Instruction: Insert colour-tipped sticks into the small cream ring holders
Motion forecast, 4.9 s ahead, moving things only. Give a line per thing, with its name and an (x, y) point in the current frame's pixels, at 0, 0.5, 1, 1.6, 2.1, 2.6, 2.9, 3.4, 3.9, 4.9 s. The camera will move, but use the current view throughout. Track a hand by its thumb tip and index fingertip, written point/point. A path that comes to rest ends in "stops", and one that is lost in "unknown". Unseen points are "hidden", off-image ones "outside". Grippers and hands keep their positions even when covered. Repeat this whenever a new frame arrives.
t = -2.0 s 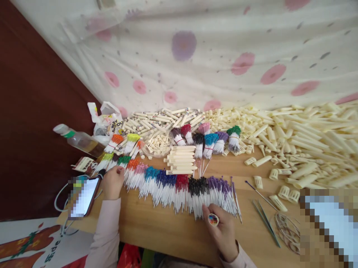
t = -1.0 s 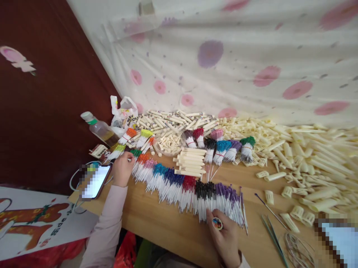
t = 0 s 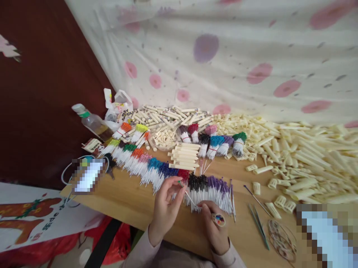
cream ring holder with coloured sticks: (219, 220) (208, 224) (209, 209) (209, 215) (211, 217) (212, 219) (210, 216) (208, 214) (206, 212) (214, 218)
green-tipped white stick: (189, 196) (194, 200) (189, 200) (200, 214) (211, 222) (213, 223) (212, 221) (212, 216) (208, 212) hidden
left hand: (184, 189)/(182, 182) (194, 197)/(196, 189) (184, 194)/(181, 186) (191, 210)/(191, 207) (199, 231)/(209, 237) (202, 233)/(211, 238) (205, 222)/(216, 224) (207, 220)/(212, 211) (205, 213)/(209, 212) (185, 199)/(188, 202)
right hand: (202, 204)/(197, 209) (194, 208)/(192, 213) (197, 202)/(199, 214) (199, 203)/(201, 213) stops

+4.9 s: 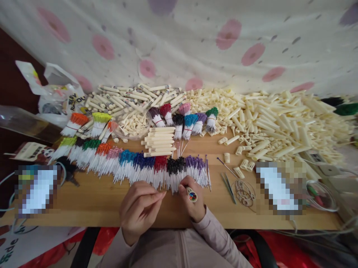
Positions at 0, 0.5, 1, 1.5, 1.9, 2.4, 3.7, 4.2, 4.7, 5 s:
cream ring holder with coloured sticks: (192, 196) (189, 193) (186, 190) (172, 194) (170, 188) (166, 184) (167, 131) (172, 136) stops
teal metal tweezers: (229, 188) (229, 188) (229, 188) (229, 188) (229, 188) (228, 185) (230, 129) (215, 145) (212, 152) (223, 156)
left hand: (160, 190)/(162, 195) (189, 201)/(191, 199) (187, 192)/(191, 187) (177, 192)/(177, 187) (172, 186)/(175, 182) (170, 181)/(166, 179) (171, 129)/(161, 127) (170, 132)/(160, 133) (173, 134)/(168, 127) (168, 131)/(180, 126)
right hand: (179, 186)/(180, 191) (179, 184)/(181, 191) (178, 189)/(177, 190) (176, 184)/(175, 185) (178, 181)/(175, 183) (225, 180)/(224, 184) (225, 134)/(215, 126) (224, 152)/(201, 148) (220, 162)/(203, 151) (218, 159)/(199, 137)

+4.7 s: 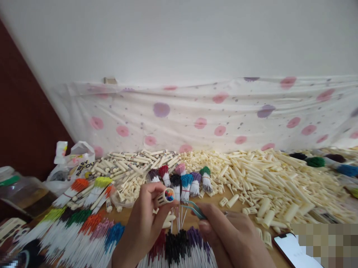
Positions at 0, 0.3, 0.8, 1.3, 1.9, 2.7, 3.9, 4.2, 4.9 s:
cream ring holder with coloured sticks: (168, 196) (167, 198) (169, 204) (173, 202) (172, 210) (172, 215) (168, 200) (170, 202) (173, 200)
teal metal tweezers: (197, 211) (205, 216) (185, 220) (186, 216) (185, 218) (172, 230) (179, 219) (183, 216) (188, 209)
left hand: (169, 197)/(165, 191) (166, 195)/(174, 190) (167, 197)/(174, 197) (167, 197)/(175, 196) (171, 203)/(179, 207) (157, 202)/(175, 198) (167, 196)/(177, 196) (169, 196)/(180, 198) (172, 196)/(179, 198)
right hand: (202, 220)/(193, 212) (200, 217)/(187, 199) (187, 226)/(176, 207) (189, 219)/(177, 205) (200, 228)/(179, 211) (189, 229)/(177, 217) (184, 218)/(177, 208) (189, 214)/(177, 205) (194, 215)/(183, 203)

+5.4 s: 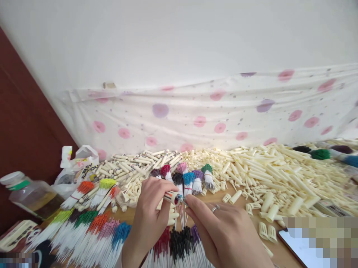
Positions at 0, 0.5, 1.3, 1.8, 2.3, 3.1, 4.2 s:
cream ring holder with coloured sticks: (177, 199) (171, 205) (174, 206) (173, 205) (176, 199) (174, 204) (179, 203)
teal metal tweezers: (184, 201) (183, 212) (182, 213) (181, 211) (187, 204) (185, 204) (186, 207)
left hand: (166, 192)/(178, 194) (167, 194)/(178, 193) (171, 194)/(181, 194) (170, 195)/(180, 195) (173, 195)/(183, 191) (174, 204)/(182, 197) (177, 199)/(185, 197)
right hand: (199, 207)/(186, 206) (191, 216)/(182, 214) (194, 217)/(181, 214) (193, 217)/(181, 214) (197, 211)/(187, 203) (205, 213)/(188, 212) (200, 218)/(186, 209)

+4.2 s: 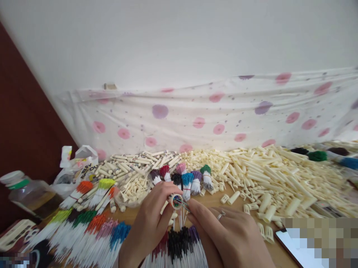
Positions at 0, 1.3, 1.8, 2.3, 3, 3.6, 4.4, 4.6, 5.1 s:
cream ring holder with coloured sticks: (177, 202) (164, 208) (165, 212) (170, 196) (171, 200) (174, 200) (171, 207) stops
teal metal tweezers: (183, 205) (183, 212) (180, 217) (183, 209) (183, 210) (183, 209) (179, 213) (177, 211) (178, 211)
left hand: (175, 198)/(183, 196) (174, 190)/(173, 189) (175, 191)/(176, 189) (164, 193)/(172, 180) (160, 192)/(174, 188) (168, 195)/(178, 186) (174, 204)/(181, 207) (177, 205)/(179, 213) (176, 205)/(176, 215)
right hand: (197, 216)/(184, 207) (183, 219)/(179, 214) (177, 224)/(183, 234) (182, 218)/(186, 229) (182, 218)/(188, 235) (184, 217)/(186, 234) (191, 226)/(181, 224) (193, 226)/(178, 218) (191, 225)/(178, 219)

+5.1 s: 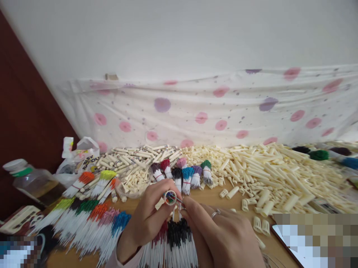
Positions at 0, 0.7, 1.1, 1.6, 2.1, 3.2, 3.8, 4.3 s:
cream ring holder with coloured sticks: (170, 198) (173, 201) (173, 193) (175, 190) (174, 202) (180, 199) stops
teal metal tweezers: (180, 201) (181, 203) (182, 201) (185, 199) (190, 202) stops
left hand: (178, 195)/(178, 205) (180, 196)/(178, 208) (176, 191)/(183, 194) (168, 186)/(181, 177) (176, 203)/(186, 188) (186, 200)/(191, 189) (184, 201)/(192, 190) (180, 194)/(191, 184)
right hand: (193, 214)/(180, 209) (198, 214)/(180, 204) (195, 212)/(185, 213) (192, 208)/(187, 214) (212, 209)/(192, 210) (204, 215)/(194, 217) (204, 217)/(193, 218) (207, 216)/(201, 227)

